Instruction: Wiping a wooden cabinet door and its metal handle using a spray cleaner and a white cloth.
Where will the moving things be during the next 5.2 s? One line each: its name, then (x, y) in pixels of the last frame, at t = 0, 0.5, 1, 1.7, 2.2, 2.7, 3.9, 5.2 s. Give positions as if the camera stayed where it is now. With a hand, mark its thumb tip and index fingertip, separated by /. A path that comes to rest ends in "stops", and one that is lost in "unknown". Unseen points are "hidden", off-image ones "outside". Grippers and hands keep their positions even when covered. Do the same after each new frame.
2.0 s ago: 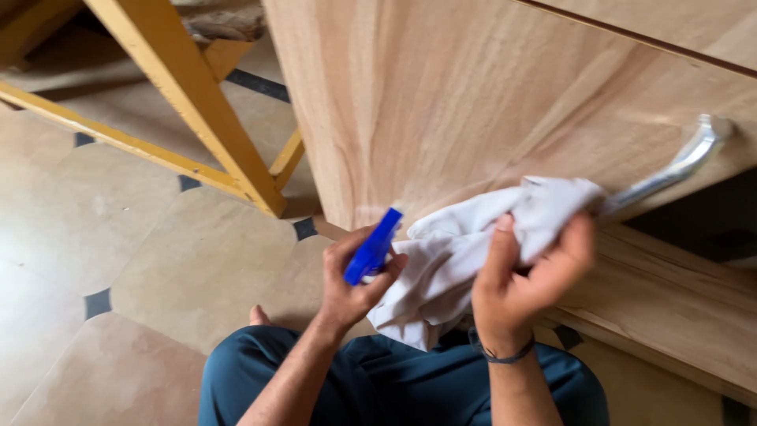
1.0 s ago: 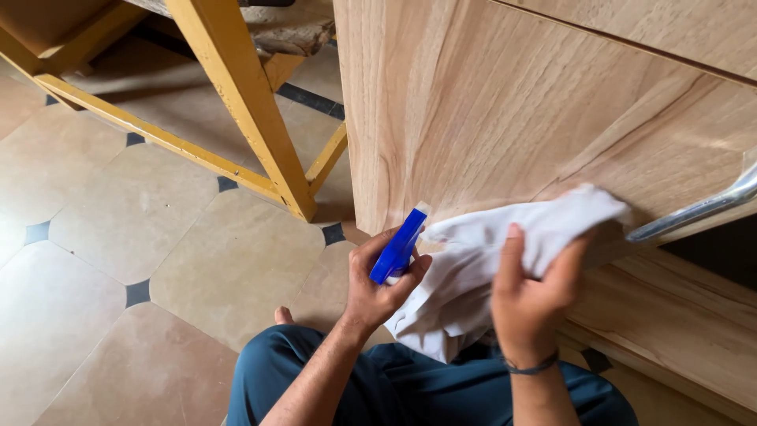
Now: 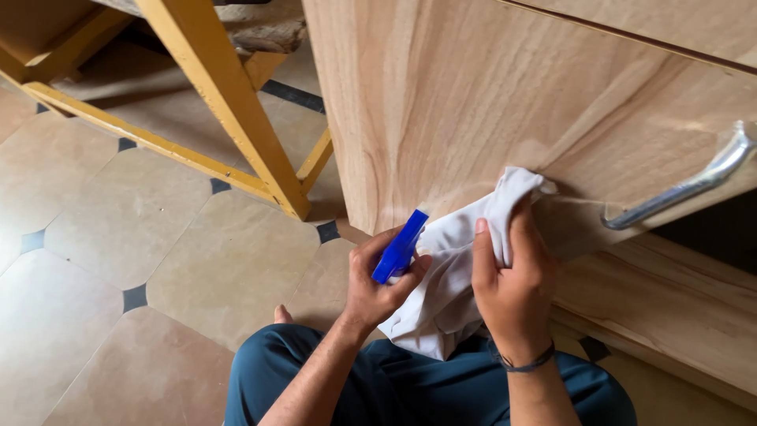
spray bottle with blue trigger head: (397, 254) (395, 255) (397, 257) (359, 240) (344, 237) (347, 233) (397, 252) (408, 255)
white cloth: (455, 263) (481, 252) (473, 259) (435, 240) (390, 211) (393, 258) (451, 281) (450, 289)
left hand: (422, 261)/(418, 237) (424, 261)/(422, 232) (425, 264)/(421, 235) (392, 244)/(388, 212) (378, 238)/(370, 206) (379, 234)/(369, 206) (426, 260)/(419, 236) (431, 265)/(431, 234)
right hand: (492, 219)/(526, 184) (505, 220)/(535, 191) (501, 222)/(532, 194) (474, 190)/(502, 165) (396, 153)/(416, 103) (409, 180)/(412, 139) (504, 235)/(531, 208) (477, 246)/(483, 223)

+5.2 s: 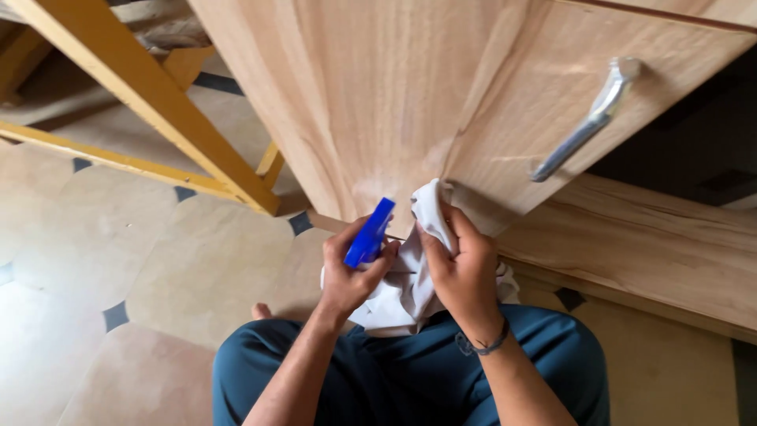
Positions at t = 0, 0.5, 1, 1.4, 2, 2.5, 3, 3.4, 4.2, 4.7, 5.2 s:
spray bottle with blue trigger head: (368, 243) (373, 243) (376, 251) (375, 252) (378, 261) (425, 349) outside (413, 421) (291, 239) (276, 233) (276, 240)
white cloth: (408, 270) (405, 275) (469, 245) (444, 248) (418, 310) (442, 300) (632, 369) (477, 351) (346, 264) (319, 266) (341, 273)
left hand: (391, 249)/(388, 219) (393, 255)/(391, 234) (402, 255)/(398, 231) (404, 257)/(399, 231) (407, 262)/(401, 240) (461, 348)/(445, 319) outside/(506, 412) outside/(435, 383) (311, 229)/(305, 208) (296, 217)/(289, 208) (296, 223)/(289, 209)
right hand: (428, 224)/(431, 201) (410, 232)/(398, 215) (536, 215)/(547, 191) (483, 204)/(510, 183) (431, 267)/(414, 224) (478, 298)/(476, 271) (727, 376)/(746, 318) (491, 343)/(494, 284) (332, 182)/(338, 164) (272, 134)/(249, 108) (286, 134)/(250, 106)

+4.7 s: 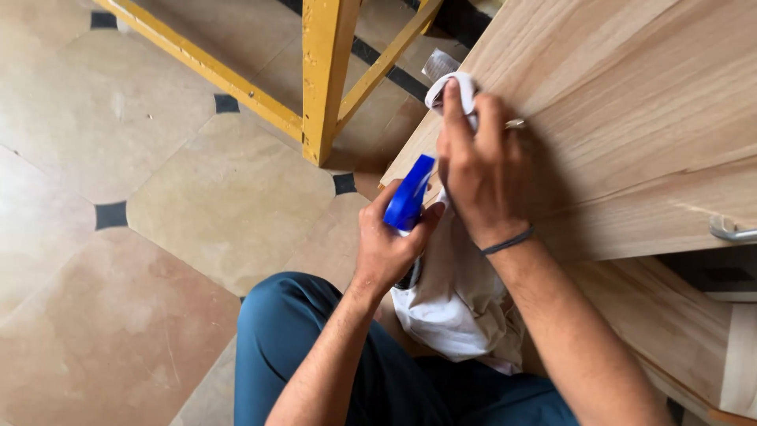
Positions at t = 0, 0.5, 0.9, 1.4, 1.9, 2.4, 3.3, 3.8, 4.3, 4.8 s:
spray bottle with blue trigger head: (405, 215) (407, 224) (407, 227) (411, 228) (414, 232) (417, 234) (437, 243) (444, 244) (446, 248) (458, 257)
white cloth: (452, 266) (465, 279) (470, 278) (465, 286) (472, 282) (473, 287) (517, 289) (511, 291) (509, 292) (534, 295)
left hand: (439, 209)/(426, 196) (439, 216)/(429, 198) (439, 218)/(430, 199) (445, 220)/(433, 203) (446, 227)/(438, 210) (450, 231)/(441, 212) (472, 243)/(461, 225) (476, 246)/(467, 229) (475, 251)/(471, 232) (489, 265)/(483, 244)
right hand: (453, 119)/(452, 86) (460, 124)/(449, 84) (470, 109)/(480, 61) (457, 132)/(452, 95) (486, 139)/(490, 98) (503, 163)/(498, 119) (557, 177)/(585, 138) (551, 202)/(567, 167) (556, 214)/(582, 189) (592, 224)/(626, 201)

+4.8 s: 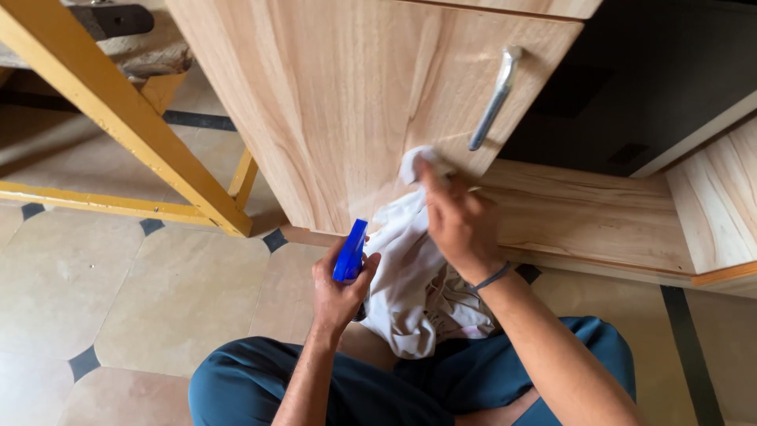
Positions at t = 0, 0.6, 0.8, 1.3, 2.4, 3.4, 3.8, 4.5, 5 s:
spray bottle with blue trigger head: (349, 264) (381, 274) (383, 274) (380, 276) (400, 286) (396, 280) (393, 277) (392, 276) (387, 272)
white cloth: (410, 266) (429, 272) (433, 269) (431, 271) (420, 287) (405, 289) (422, 263) (413, 267) (404, 263)
left hand: (377, 258)/(368, 242) (408, 277)/(401, 258) (411, 280)/(404, 259) (407, 278)/(401, 260) (418, 294)/(408, 271) (412, 284)/(400, 266) (412, 280)/(401, 262) (412, 279)/(400, 258) (406, 273)/(393, 251)
right hand: (432, 184)/(428, 156) (456, 196)/(457, 171) (460, 193)/(468, 162) (466, 201)/(475, 172) (442, 265)/(426, 261) (452, 267)/(448, 249) (468, 191)/(474, 200) (448, 198)/(457, 209) (433, 185)/(441, 193)

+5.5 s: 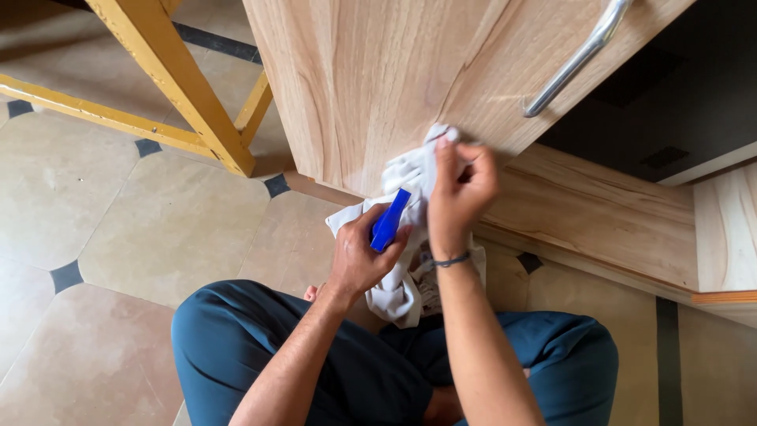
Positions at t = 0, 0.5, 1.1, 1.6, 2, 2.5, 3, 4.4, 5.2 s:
spray bottle with blue trigger head: (386, 230) (380, 226) (353, 217) (339, 213) (317, 212) (301, 211) (287, 208) (314, 217) (349, 223)
white cloth: (408, 222) (401, 211) (392, 229) (378, 225) (348, 201) (330, 195) (309, 183) (343, 191) (392, 178)
left hand: (408, 231)/(397, 212) (402, 224)/(389, 206) (379, 210)/(367, 192) (365, 205)/(353, 191) (341, 196)/(330, 184) (318, 187)/(309, 188) (303, 184)/(293, 182) (340, 200)/(328, 186) (376, 221)/(370, 200)
right hand: (446, 142)/(448, 154) (424, 140)/(435, 122) (385, 155)/(392, 140) (370, 149)/(376, 134) (342, 122)/(348, 103) (319, 117)/(323, 99) (293, 103)/(300, 83) (369, 122)/(366, 101) (448, 123)/(447, 101)

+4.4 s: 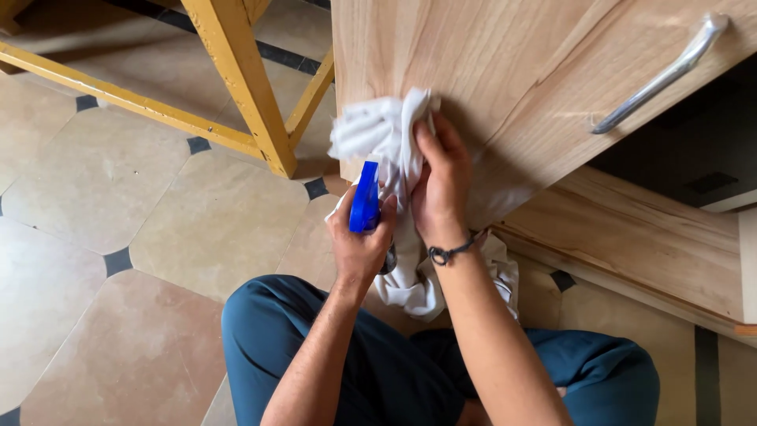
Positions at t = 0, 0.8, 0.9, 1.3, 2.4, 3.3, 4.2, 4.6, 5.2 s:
spray bottle with blue trigger head: (368, 213) (400, 220) (401, 223) (408, 226) (431, 241) (432, 251) (391, 274) (402, 275) (406, 269)
white cloth: (396, 189) (446, 179) (444, 187) (464, 192) (463, 231) (438, 253) (448, 282) (443, 279) (439, 273)
left hand: (394, 198)/(381, 184) (426, 219)/(420, 200) (426, 221)/(420, 201) (435, 225)/(430, 205) (455, 244)/(444, 227) (452, 256)/(439, 244) (437, 252)/(423, 241) (446, 255)/(429, 241) (448, 252)/(434, 231)
right hand: (426, 124)/(423, 105) (506, 128)/(504, 107) (504, 136)/(501, 117) (533, 146)/(535, 126) (527, 193)/(527, 185) (471, 235)/(465, 222) (423, 330)/(421, 319) (464, 239)/(451, 234) (466, 234)/(453, 219)

